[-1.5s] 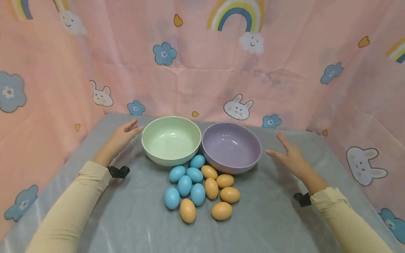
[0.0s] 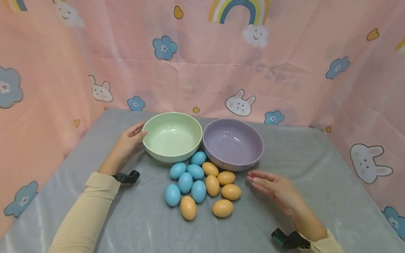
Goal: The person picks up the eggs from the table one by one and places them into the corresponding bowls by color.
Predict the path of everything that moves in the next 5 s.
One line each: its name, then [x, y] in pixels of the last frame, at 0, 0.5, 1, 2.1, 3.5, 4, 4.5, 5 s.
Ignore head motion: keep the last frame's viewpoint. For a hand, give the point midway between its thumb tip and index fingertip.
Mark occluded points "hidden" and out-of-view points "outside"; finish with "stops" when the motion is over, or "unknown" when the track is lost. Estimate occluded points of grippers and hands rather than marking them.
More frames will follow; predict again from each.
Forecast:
orange egg: [231, 192] [231, 192] [231, 192] [231, 193] [235, 186] [235, 173] [234, 156] [230, 145]
right hand: [258, 175] [249, 178] [243, 185] [237, 189] [242, 182] [242, 170] [241, 153] [237, 142]

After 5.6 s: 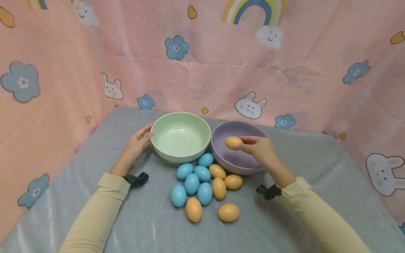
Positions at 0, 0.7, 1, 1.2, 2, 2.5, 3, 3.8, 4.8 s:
orange egg: [234, 143] [229, 144] [227, 146] [227, 147] [226, 150] [226, 149] [228, 150] [228, 145] [228, 145]
right hand: [241, 141] [235, 143] [234, 144] [233, 145] [232, 148] [232, 148] [236, 145] [243, 156] [241, 188]

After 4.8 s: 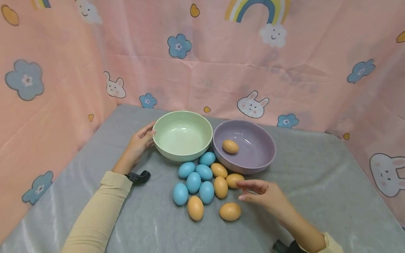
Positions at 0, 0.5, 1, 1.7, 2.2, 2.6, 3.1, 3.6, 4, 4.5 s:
orange egg: [230, 212] [230, 212] [230, 211] [230, 211] [230, 206] [234, 192] [241, 170] [244, 156] [244, 147] [247, 139]
right hand: [243, 188] [238, 197] [236, 204] [235, 207] [236, 203] [240, 187] [248, 165] [252, 152] [251, 143] [255, 135]

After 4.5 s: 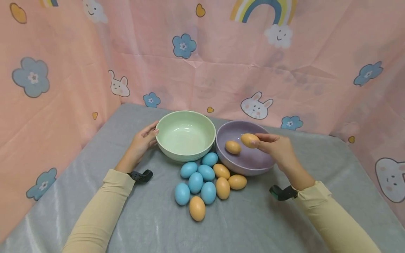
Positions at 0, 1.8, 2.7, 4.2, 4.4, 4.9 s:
orange egg: [250, 141] [246, 137] [243, 141] [242, 142] [242, 142] [245, 146]
right hand: [258, 137] [253, 135] [250, 138] stops

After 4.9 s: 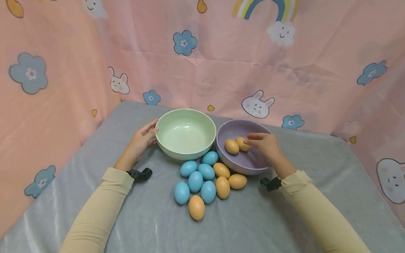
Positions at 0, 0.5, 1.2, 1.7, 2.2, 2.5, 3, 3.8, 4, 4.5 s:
right hand: [252, 138] [246, 146] [227, 174] [216, 190] [208, 201] [205, 205] [201, 208] [198, 206] [198, 206] [199, 202]

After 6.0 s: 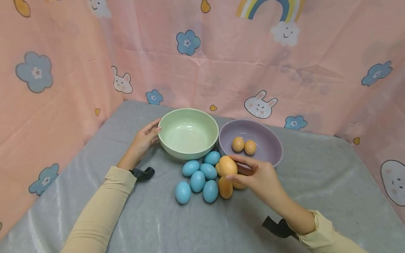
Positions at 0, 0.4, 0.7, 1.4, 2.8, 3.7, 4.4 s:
orange egg: [228, 167] [237, 157] [245, 148] [253, 135] [251, 131] [248, 136] [247, 139]
right hand: [233, 166] [242, 155] [250, 145] [258, 132] [257, 128] [255, 133] [253, 136]

